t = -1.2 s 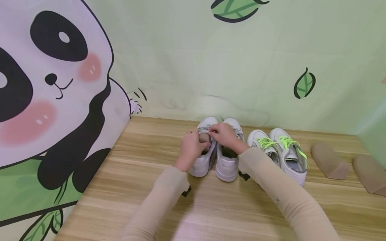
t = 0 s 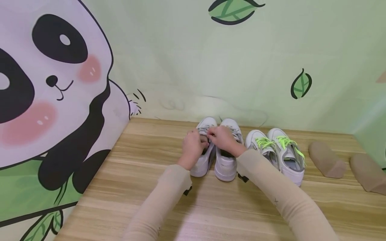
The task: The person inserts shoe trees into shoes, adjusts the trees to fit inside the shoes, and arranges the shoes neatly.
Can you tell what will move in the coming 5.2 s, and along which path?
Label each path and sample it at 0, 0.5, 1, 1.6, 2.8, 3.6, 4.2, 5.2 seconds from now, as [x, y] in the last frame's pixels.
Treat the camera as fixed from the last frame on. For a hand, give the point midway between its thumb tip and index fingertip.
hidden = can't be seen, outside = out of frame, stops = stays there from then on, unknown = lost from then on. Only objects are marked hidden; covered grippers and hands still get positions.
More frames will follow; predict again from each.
left hand: [200, 138] [200, 138] [199, 139] [195, 138] [201, 140] [214, 145] [225, 150] [242, 155]
right hand: [204, 135] [204, 135] [204, 134] [211, 132] [239, 132] [253, 132] [264, 132] [276, 134]

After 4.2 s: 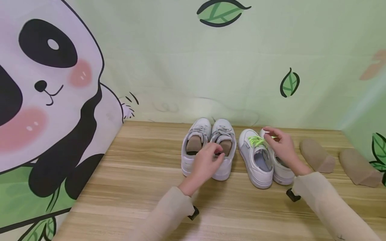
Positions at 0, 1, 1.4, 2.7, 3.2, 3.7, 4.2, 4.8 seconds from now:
brown foam shoe tree: [317, 155] [317, 155] [317, 155] [317, 155] [314, 147] [314, 149] stops
left hand: [218, 150] [234, 154] [241, 158] [246, 158] [247, 158] [248, 157] [249, 156] [250, 152]
right hand: [256, 131] [267, 132] [272, 134] [292, 138] [299, 141] [302, 143] [304, 146] [307, 148]

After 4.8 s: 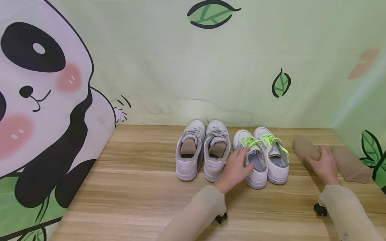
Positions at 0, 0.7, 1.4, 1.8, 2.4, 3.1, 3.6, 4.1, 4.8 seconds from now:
left hand: [244, 153] [246, 150] [245, 149] [245, 148] [245, 145] [245, 143] [243, 148] [243, 147] [244, 143]

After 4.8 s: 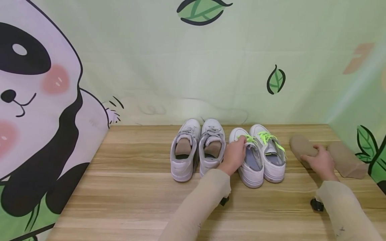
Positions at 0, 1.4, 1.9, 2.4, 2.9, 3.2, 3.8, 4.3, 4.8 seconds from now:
brown foam shoe tree: [304, 149] [305, 149] [304, 148] [301, 146] [297, 144] [296, 144] [289, 149] [284, 155] [275, 159]
right hand: [296, 147] [297, 146] [296, 145] [293, 143] [290, 142] [289, 143] [284, 147] [280, 152] [273, 157]

